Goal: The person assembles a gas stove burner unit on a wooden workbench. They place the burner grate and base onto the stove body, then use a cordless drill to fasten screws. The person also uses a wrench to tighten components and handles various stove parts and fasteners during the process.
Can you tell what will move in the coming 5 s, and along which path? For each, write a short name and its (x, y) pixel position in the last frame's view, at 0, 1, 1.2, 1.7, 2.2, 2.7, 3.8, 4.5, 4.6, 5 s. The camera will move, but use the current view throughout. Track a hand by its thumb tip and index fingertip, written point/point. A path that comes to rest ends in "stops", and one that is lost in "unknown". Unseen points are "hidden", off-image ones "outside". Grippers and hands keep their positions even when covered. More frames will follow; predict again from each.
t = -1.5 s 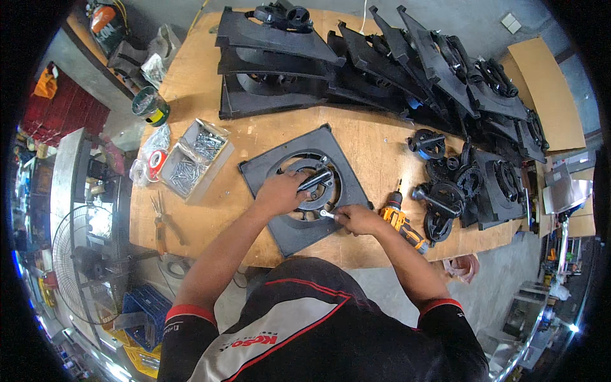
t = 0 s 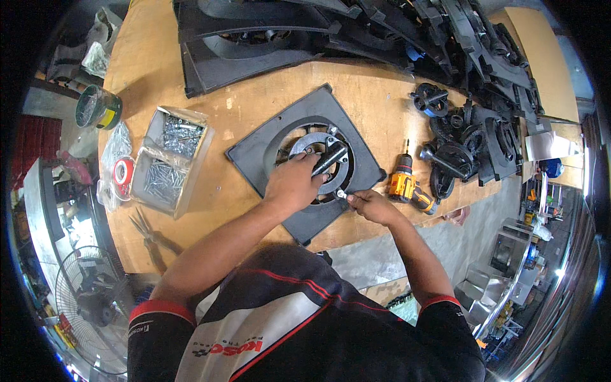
small silver wrench: (350, 199) (336, 207) (335, 205) (333, 204) (347, 202) (338, 192) (338, 189) (337, 183) (333, 180) (341, 213)
left hand: (322, 177)/(315, 159) (324, 163)/(319, 160) (321, 154)/(317, 156) (320, 152)/(317, 152) (320, 153)/(319, 152) (319, 156)/(320, 152) (321, 158)/(321, 155) (341, 195)/(339, 190) (341, 195)/(338, 192) (306, 171)/(301, 159)
right hand: (347, 198)/(353, 209) (350, 223)/(342, 206) (349, 220)/(339, 203) (346, 219)/(337, 205) (356, 211)/(353, 202) (344, 193)/(346, 188) (340, 186)/(344, 186) (336, 197)/(342, 185) (339, 204)/(342, 198) (358, 225)/(360, 217)

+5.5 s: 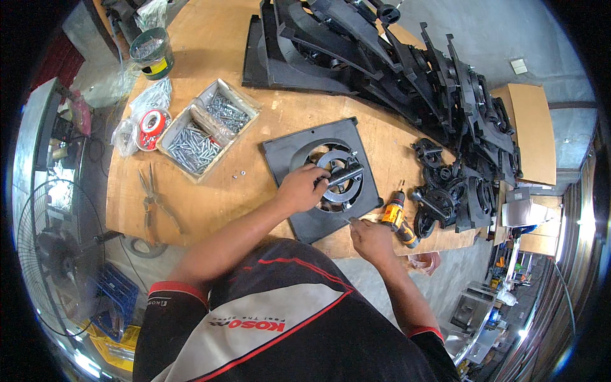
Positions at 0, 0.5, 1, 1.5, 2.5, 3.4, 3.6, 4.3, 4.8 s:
small silver wrench: (348, 221) (349, 224) (353, 219) (354, 218) (351, 217) (367, 227) stops
long-nose pliers with orange and black handles: (152, 199) (152, 199) (152, 199) (152, 199) (152, 199) (152, 200) (151, 203) (316, 232) (330, 168)
left hand: (325, 182)/(326, 176) (324, 181)/(325, 176) (324, 181)/(325, 176) (324, 180)/(325, 176) (318, 227)/(325, 203) (151, 210)/(144, 193) (148, 216)/(138, 196) (307, 218)/(302, 193) (317, 162)/(310, 155)
right hand: (352, 228)/(354, 222) (350, 235)/(351, 224) (360, 232)/(357, 232) (352, 222)/(346, 218) (364, 225)/(356, 219) (370, 236)/(378, 225) (352, 234)/(354, 226) (300, 268)/(351, 242) (324, 182)/(346, 158)

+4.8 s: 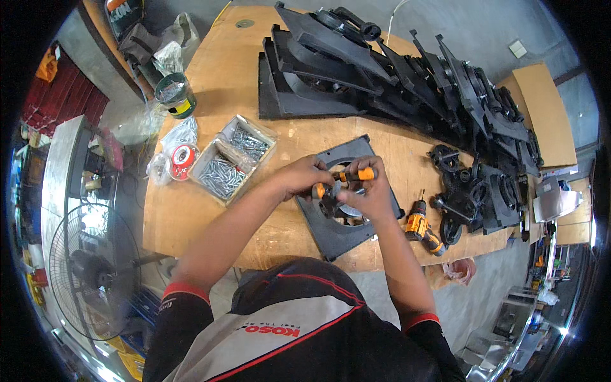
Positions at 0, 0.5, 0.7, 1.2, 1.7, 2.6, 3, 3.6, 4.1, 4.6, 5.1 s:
long-nose pliers with orange and black handles: (341, 183) (340, 166) (339, 166) (336, 164) (335, 161) (372, 138) (380, 196) (378, 223) (373, 224) (374, 220) (404, 229)
left hand: (331, 180)/(325, 175) (341, 166)/(335, 171) (339, 165)/(335, 172) (331, 161)/(332, 166) (328, 160)/(330, 162) (299, 193)/(300, 191) (300, 195)/(299, 193) (357, 226)/(368, 215) (350, 232)/(358, 223) (345, 199)/(349, 180) (340, 204)/(344, 189)
right hand: (335, 195)/(354, 172) (340, 163)/(350, 154) (335, 166)/(347, 157) (320, 174)/(343, 156) (317, 159)/(340, 154) (380, 134)/(383, 124) (423, 186)/(408, 180) (369, 229)/(383, 217) (357, 230)/(375, 208) (359, 215)/(373, 214) (439, 224)/(434, 224)

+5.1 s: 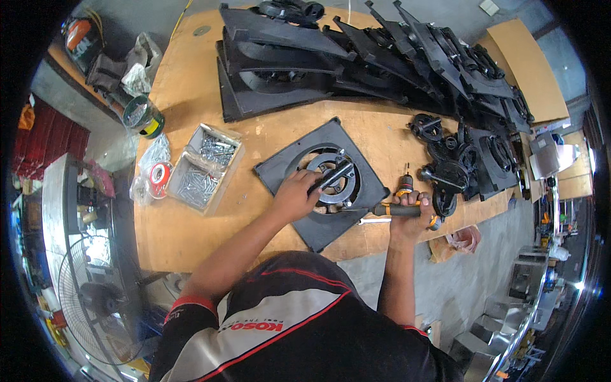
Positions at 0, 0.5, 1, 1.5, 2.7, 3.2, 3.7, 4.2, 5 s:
long-nose pliers with orange and black handles: (387, 210) (362, 216) (387, 195) (382, 145) (320, 145) (309, 147) (313, 148) (322, 123) (301, 148)
left hand: (319, 192)/(320, 177) (326, 234)/(325, 222) (259, 232)/(257, 226) (221, 245)/(206, 240) (262, 200)/(252, 192) (263, 197)/(251, 191) (263, 196)/(251, 190) (259, 192)/(249, 188) (275, 209)/(280, 207)
right hand: (426, 200)/(422, 200) (417, 205)/(404, 199) (428, 170)/(424, 166) (413, 116)/(404, 107) (320, 151)/(305, 149) (307, 155)/(300, 147) (309, 157)/(308, 151) (348, 100)/(334, 90) (329, 132)/(300, 102)

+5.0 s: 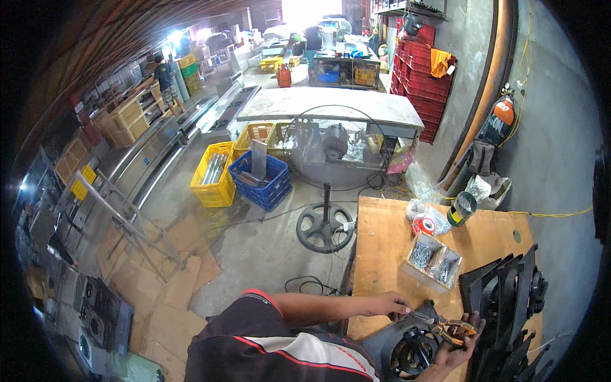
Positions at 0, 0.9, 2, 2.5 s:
long-nose pliers with orange and black handles: (447, 329) (439, 352) outside outside
left hand: (409, 311)/(406, 316) (416, 336)/(417, 334) (407, 350)/(418, 341) (408, 346)/(418, 336)
right hand: (466, 339)/(482, 317) (459, 370)/(476, 352) outside outside

